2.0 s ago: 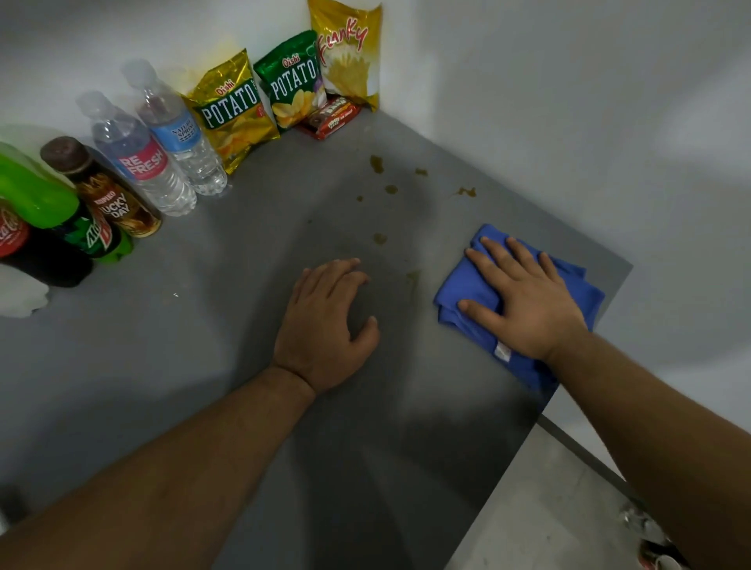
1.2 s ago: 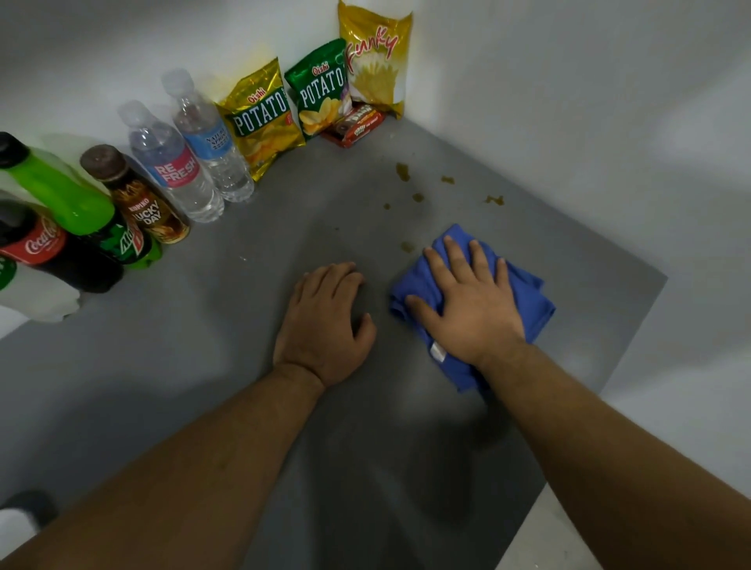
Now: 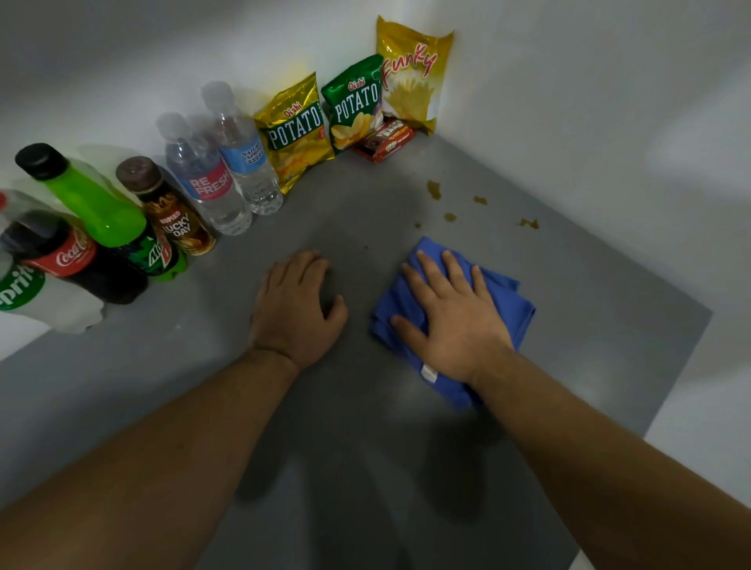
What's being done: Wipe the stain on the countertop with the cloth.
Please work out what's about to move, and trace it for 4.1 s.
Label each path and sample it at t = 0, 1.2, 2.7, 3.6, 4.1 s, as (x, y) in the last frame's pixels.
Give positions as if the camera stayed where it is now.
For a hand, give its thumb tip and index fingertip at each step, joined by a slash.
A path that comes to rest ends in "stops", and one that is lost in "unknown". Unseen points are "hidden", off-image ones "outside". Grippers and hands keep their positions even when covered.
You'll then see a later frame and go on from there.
blue cloth: (453, 317) (402, 289) (425, 266) (446, 263) (453, 227)
left hand: (339, 300)/(324, 271) (280, 273)/(274, 245) (286, 270)/(275, 247) (362, 244)/(355, 220) (364, 243)/(356, 217)
right hand: (396, 315)/(408, 264) (350, 289)/(357, 243) (377, 263)/(377, 223) (402, 259)/(399, 219) (402, 220)/(414, 184)

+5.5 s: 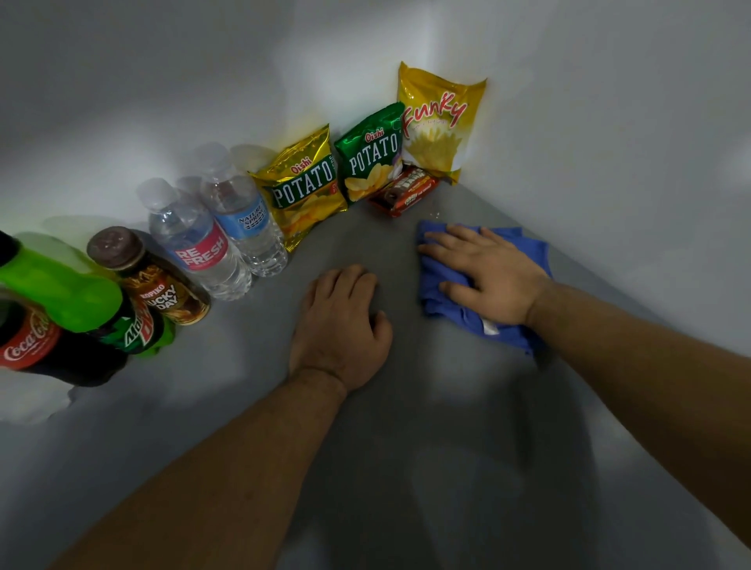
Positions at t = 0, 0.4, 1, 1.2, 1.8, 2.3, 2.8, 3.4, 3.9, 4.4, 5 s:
blue cloth: (485, 282) (507, 274) (570, 335) (561, 379) (644, 467) (730, 462) outside outside outside (221, 461) (415, 306)
left hand: (379, 314)/(368, 282) (378, 313)/(367, 281) (384, 316)/(371, 283) (383, 316)/(372, 283) (515, 427)/(495, 379) (541, 477)/(513, 425) (451, 563)/(449, 518) outside outside (116, 495)/(132, 458) (170, 471)/(158, 439)
right hand: (443, 284)/(423, 246) (459, 260)/(468, 222) (514, 316)/(530, 269) (498, 361)/(514, 304) (572, 445)/(584, 375) (678, 444)/(680, 377) outside/(553, 541) outside outside (144, 480)/(141, 419) (358, 297)/(366, 256)

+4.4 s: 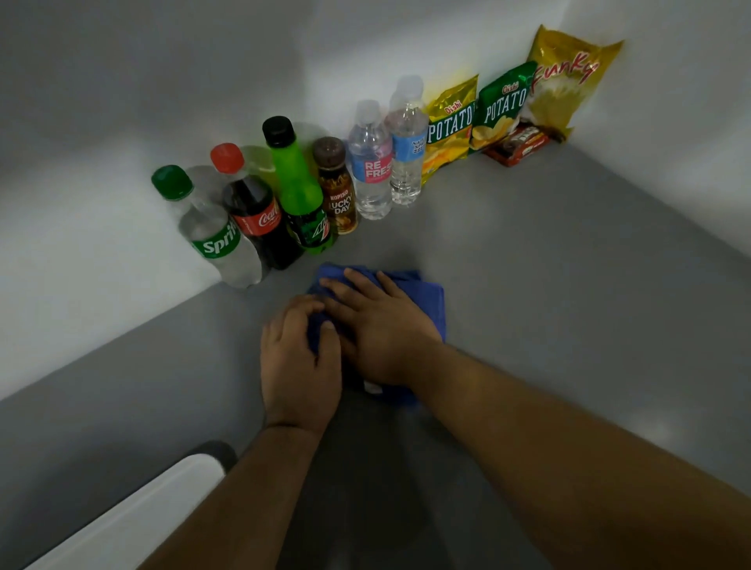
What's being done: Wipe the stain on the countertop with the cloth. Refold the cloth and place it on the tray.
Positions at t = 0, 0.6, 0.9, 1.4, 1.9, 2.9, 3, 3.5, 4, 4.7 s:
blue cloth: (378, 329) (531, 234) (478, 261) (492, 247) (480, 313) (538, 509) (525, 566) outside outside outside
left hand: (324, 327)/(323, 311) (348, 326)/(333, 306) (352, 329)/(335, 306) (349, 325)/(329, 302) (359, 330)/(333, 305) (398, 405)/(388, 376) (411, 444)/(405, 411) outside/(428, 566) outside outside
right hand: (329, 329)/(317, 293) (484, 221)/(486, 193) (433, 252)/(437, 217) (453, 246)/(443, 215) (432, 311)/(433, 269) (472, 511)/(469, 434) (455, 569)/(451, 483) outside/(517, 554) outside outside

